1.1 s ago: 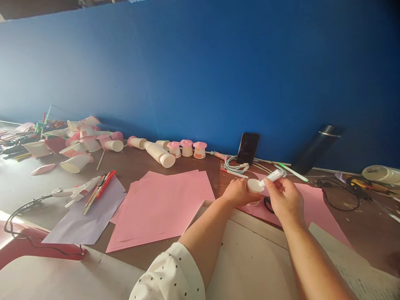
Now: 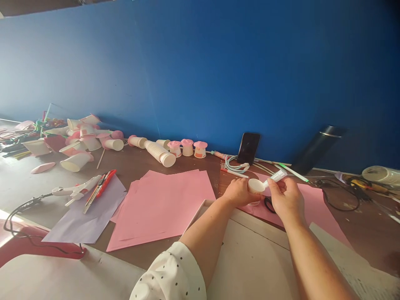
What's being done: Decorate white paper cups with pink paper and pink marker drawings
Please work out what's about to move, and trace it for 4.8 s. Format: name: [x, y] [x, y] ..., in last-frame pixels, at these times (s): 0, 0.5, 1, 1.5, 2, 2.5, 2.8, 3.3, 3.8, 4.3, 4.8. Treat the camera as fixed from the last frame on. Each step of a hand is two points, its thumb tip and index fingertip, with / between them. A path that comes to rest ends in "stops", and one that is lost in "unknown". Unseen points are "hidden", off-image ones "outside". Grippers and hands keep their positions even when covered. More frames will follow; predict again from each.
white glue tube: [275, 178] [280, 178] [273, 177] [266, 179] [261, 178] [256, 176] [256, 173] [260, 172] [265, 174] [275, 174] [262, 173]
right hand: [269, 179]/[273, 180] [273, 178]/[278, 179] [267, 180]/[271, 180] [261, 184]/[264, 181] [257, 183]/[258, 180] [253, 180]/[255, 176] [253, 176]/[255, 172] [255, 175]/[260, 173] [260, 178]/[264, 176] [269, 176]/[272, 174] [259, 176]/[261, 172]

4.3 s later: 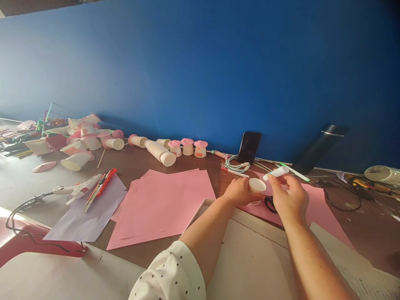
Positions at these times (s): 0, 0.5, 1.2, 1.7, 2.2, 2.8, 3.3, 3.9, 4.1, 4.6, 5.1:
white glue tube: [276, 173] [263, 172] [273, 170] [258, 171] [258, 174] [261, 176] [283, 175] [262, 176] [263, 176] [273, 176] [266, 175]
right hand: [271, 175]/[274, 174] [260, 175]/[262, 171] [267, 173]/[269, 169] [255, 175]/[256, 171] [256, 178]/[255, 175] [258, 182]/[261, 178] [276, 176]/[277, 175] [259, 182]/[259, 175] [260, 181]/[261, 176] [266, 180]/[270, 179] [262, 180]/[265, 176]

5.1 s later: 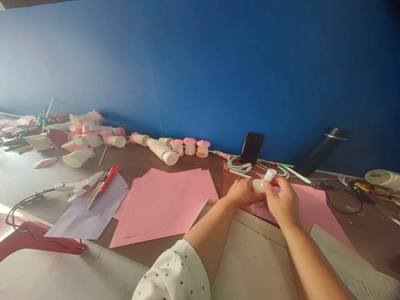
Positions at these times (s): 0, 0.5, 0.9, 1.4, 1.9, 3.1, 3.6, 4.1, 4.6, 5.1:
white glue tube: [269, 177] [263, 174] [262, 177] [259, 176] [260, 175] [260, 175] [260, 172] [280, 174] [279, 177] [281, 177]
right hand: [264, 181]/[267, 177] [259, 178]/[261, 174] [259, 182]/[259, 176] [256, 181]/[256, 175] [258, 180]/[259, 174] [255, 178]/[258, 176] [255, 175]/[259, 173] [275, 173]/[274, 177] [280, 173]/[275, 174] [279, 177]/[277, 176]

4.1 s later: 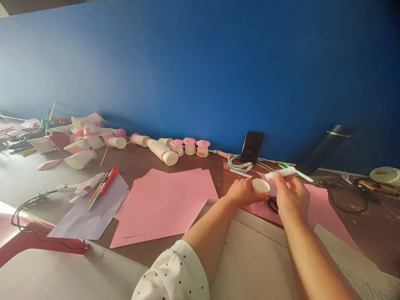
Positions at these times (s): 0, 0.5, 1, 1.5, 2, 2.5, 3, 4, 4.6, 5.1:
white glue tube: [281, 172] [280, 175] [282, 176] [274, 177] [276, 176] [286, 177] [277, 176] [273, 176] [311, 183] [307, 189]
left hand: [270, 199]/[256, 185] [270, 198]/[256, 187] [267, 196]/[252, 184] [266, 194]/[251, 184] [267, 195]/[251, 184] [268, 196]/[252, 184] [267, 194]/[251, 184] [265, 194]/[251, 184] [265, 195]/[252, 184] [262, 195]/[252, 182]
right hand: [275, 172]/[275, 176] [280, 172]/[275, 173] [279, 176]/[278, 175] [268, 180]/[271, 177] [271, 180]/[273, 177] [279, 179]/[281, 177] [272, 179]/[276, 177] [266, 181]/[268, 177] [304, 184]/[297, 185] [290, 189]/[297, 190]

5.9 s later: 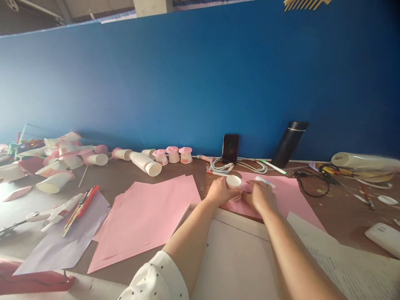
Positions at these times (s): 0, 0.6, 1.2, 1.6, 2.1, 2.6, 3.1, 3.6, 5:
pink paper circle: [248, 183] [247, 181] [256, 180] [262, 181] [244, 173] [236, 177] [236, 179] stops
left hand: [241, 192]/[232, 182] [242, 192]/[232, 182] [242, 192]/[233, 182] [243, 191]/[232, 184] [246, 193]/[233, 182] [227, 167]/[225, 172] [227, 174]/[224, 173] [228, 173]/[226, 173] [228, 174]/[227, 176]
right hand: [244, 189]/[247, 181] [247, 184]/[249, 179] [260, 181]/[261, 179] [264, 184]/[264, 187] [255, 177]/[251, 172] [249, 180]/[242, 173] [252, 182]/[242, 172] [253, 182]/[243, 173] [243, 177]/[243, 177]

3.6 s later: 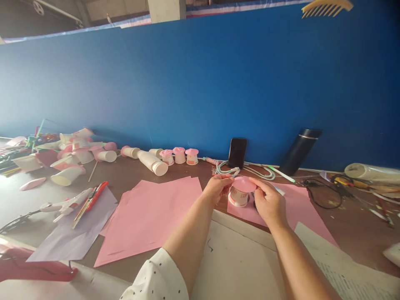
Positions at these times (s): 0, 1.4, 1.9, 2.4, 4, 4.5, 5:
left hand: [235, 177]/[233, 178] [235, 179]/[233, 181] [237, 177]/[234, 184] [238, 180]/[236, 183] [238, 181]/[237, 182] [237, 182]/[233, 177] [237, 181]/[241, 177]
right hand: [260, 189]/[250, 178] [250, 183]/[250, 183] [250, 183]/[248, 186] [250, 183]/[250, 187] [247, 185]/[248, 188] [248, 185]/[252, 181] [245, 185]/[242, 178]

